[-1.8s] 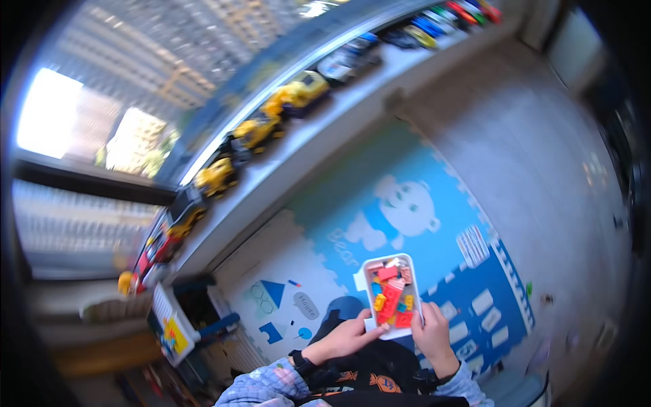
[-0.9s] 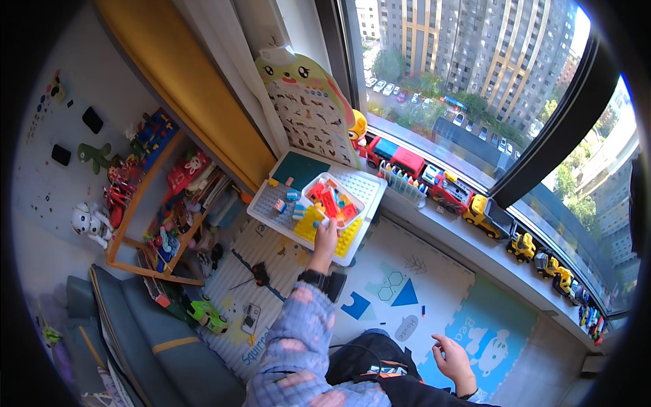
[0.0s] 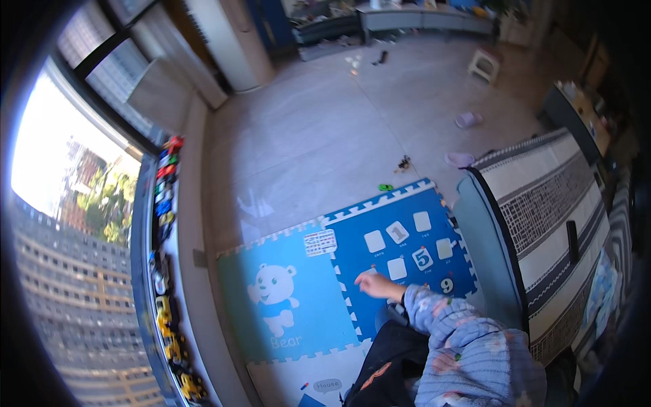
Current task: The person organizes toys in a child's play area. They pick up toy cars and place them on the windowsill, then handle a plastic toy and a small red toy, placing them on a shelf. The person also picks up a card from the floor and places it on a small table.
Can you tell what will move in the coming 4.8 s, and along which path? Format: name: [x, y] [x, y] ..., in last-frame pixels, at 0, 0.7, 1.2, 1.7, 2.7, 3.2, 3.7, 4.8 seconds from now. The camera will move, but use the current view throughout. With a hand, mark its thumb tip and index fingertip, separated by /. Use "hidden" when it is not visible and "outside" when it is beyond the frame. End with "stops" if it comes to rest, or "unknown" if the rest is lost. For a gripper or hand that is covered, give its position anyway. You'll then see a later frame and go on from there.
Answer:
small green toy car: [386, 187] [386, 187] [382, 161] [392, 166] [485, 350] hidden hidden hidden
tan toy helicopter with black rotor: [404, 164] [404, 164] [404, 164] [400, 174] outside outside hidden outside
left hand: [290, 396]/[291, 394] [370, 201]/[369, 193] [382, 170]/[377, 170] [396, 175]/[387, 177] [478, 350]/[476, 347] outside outside outside
right hand: [364, 283]/[361, 281] [415, 215]/[428, 206] [414, 219]/[425, 210] [406, 219]/[419, 211] [479, 397]/[489, 397] outside unknown

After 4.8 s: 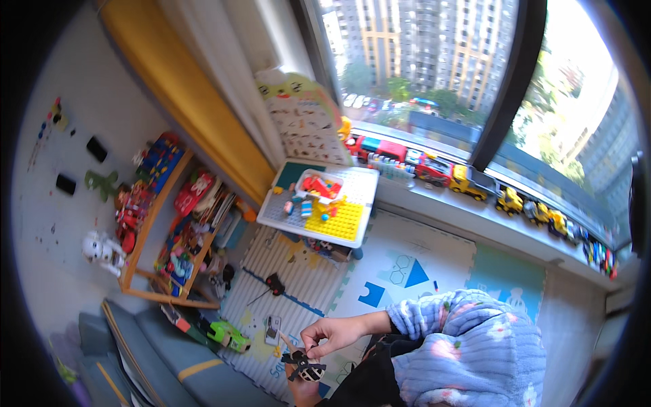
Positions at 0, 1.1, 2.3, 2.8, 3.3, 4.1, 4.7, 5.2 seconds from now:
tan toy helicopter with black rotor: [306, 367] [534, 252] [542, 249] [566, 239] [554, 248] [556, 249] [556, 250] [553, 254]
small black toy car: hidden [585, 241] [585, 241] [585, 241] [585, 241] [583, 241] [584, 247] [583, 257]
left hand: [309, 360]/[306, 352] [520, 236]/[522, 245] [544, 237]/[543, 243] [566, 225]/[565, 233] [555, 234]/[553, 240] [557, 236]/[554, 243] [558, 238]/[555, 244] [554, 241]/[551, 246]
right hand: [308, 357]/[313, 355] [548, 259]/[555, 242] [577, 262]/[578, 258] [581, 290]/[582, 286] [578, 257]/[580, 250] [580, 247]/[581, 244] [578, 250]/[581, 250] [579, 264]/[579, 257]

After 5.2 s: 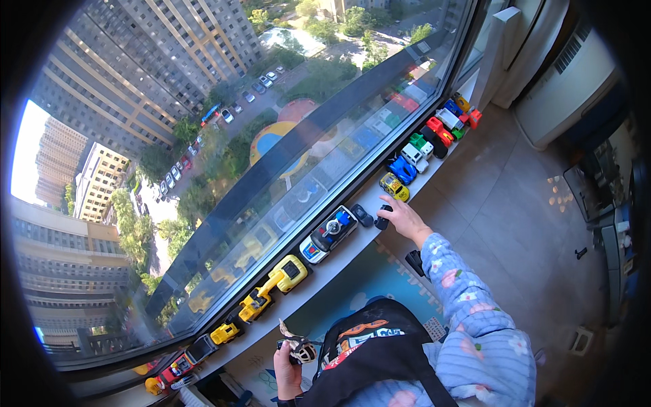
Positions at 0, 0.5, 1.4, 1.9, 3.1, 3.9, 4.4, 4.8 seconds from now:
small green toy car: hidden hidden hidden hidden hidden [293, 312] [302, 288] [318, 288]
tan toy helicopter with black rotor: [300, 348] [306, 348] [303, 346] [302, 346] [305, 345] [312, 315] [324, 285] [344, 262]
left hand: [284, 342]/[292, 339] [288, 340]/[296, 338] [286, 340]/[293, 337] [287, 340]/[294, 339] [290, 339]/[297, 337] [297, 309]/[307, 308] [313, 280]/[317, 277] [315, 280]/[316, 270]
right hand: [392, 218]/[381, 213] [378, 215]/[387, 197] [367, 227]/[363, 201] [365, 214]/[366, 193] [363, 211]/[369, 194] [390, 193]/[394, 177] [355, 287]/[347, 253] [356, 274]/[358, 252]

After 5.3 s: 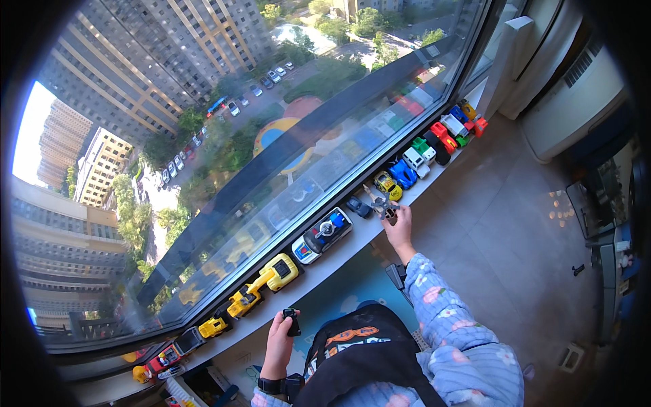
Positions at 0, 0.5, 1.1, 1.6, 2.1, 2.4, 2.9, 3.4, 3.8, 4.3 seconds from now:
small green toy car: [292, 322] [295, 326] [294, 327] [296, 332] [297, 332] [316, 303] [352, 276] [337, 275] [374, 244] [369, 225]
left hand: [288, 317]/[295, 311] [289, 321]/[296, 318] [287, 323]/[292, 322] [288, 330]/[290, 329] [289, 331]/[291, 331] [310, 308]/[313, 304] [318, 293]/[317, 278] [335, 286]/[342, 288] [328, 295]/[331, 286] [277, 329]/[285, 325]
right hand: [382, 217]/[392, 203] [380, 214]/[395, 204] [368, 240]/[370, 233] [358, 228]/[352, 208] [361, 223]/[356, 206] [362, 261]/[352, 257] [355, 286]/[351, 270] [349, 278]/[350, 270] [368, 251]/[372, 248] [365, 233]/[376, 221]

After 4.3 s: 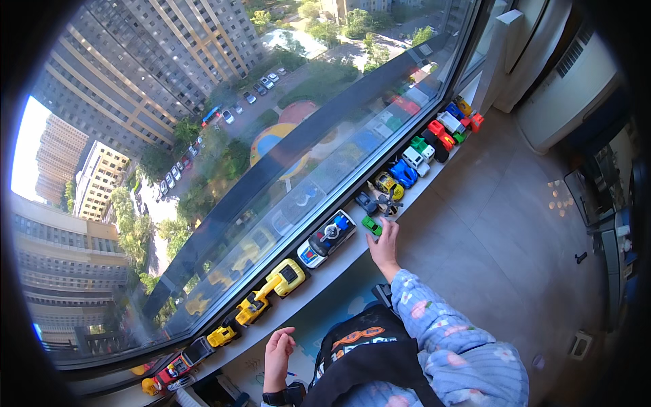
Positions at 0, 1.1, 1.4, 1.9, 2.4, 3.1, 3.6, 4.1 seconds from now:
left hand: [287, 334]/[295, 330] [284, 352]/[284, 339] [286, 346]/[284, 337] [292, 382]/[297, 376] [318, 403]/[315, 397] outside outside outside
right hand: [369, 234]/[379, 221] [379, 230]/[373, 222] [373, 269]/[368, 270] [327, 297]/[321, 298] [328, 287]/[319, 289] [332, 301]/[333, 296] [234, 375]/[234, 370] [203, 368]/[199, 364]

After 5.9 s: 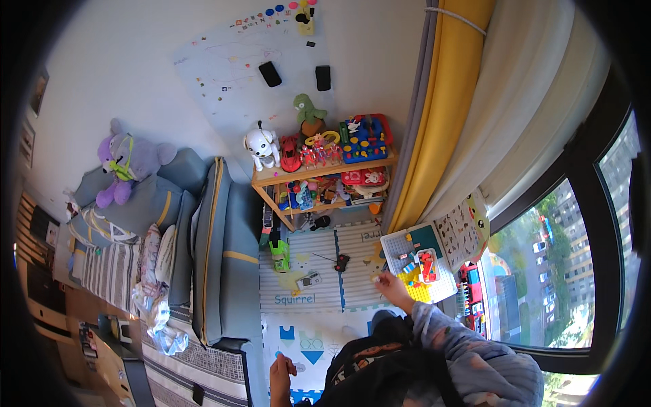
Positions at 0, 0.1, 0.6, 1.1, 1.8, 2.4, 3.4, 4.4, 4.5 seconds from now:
left hand: [281, 355]/[289, 365] [280, 344]/[285, 352] [252, 346]/[253, 348] [235, 287]/[238, 289] [294, 230]/[295, 234] [282, 227]/[292, 228] [272, 261]/[278, 259] [272, 268]/[277, 265] [273, 267]/[278, 265]
right hand: [375, 283]/[377, 279] [383, 269]/[386, 267] [373, 157]/[376, 154] [372, 153]/[369, 143] [298, 224]/[284, 218] [311, 212]/[310, 210] [337, 149]/[336, 148] [326, 147]/[322, 140] [325, 148]/[322, 141]

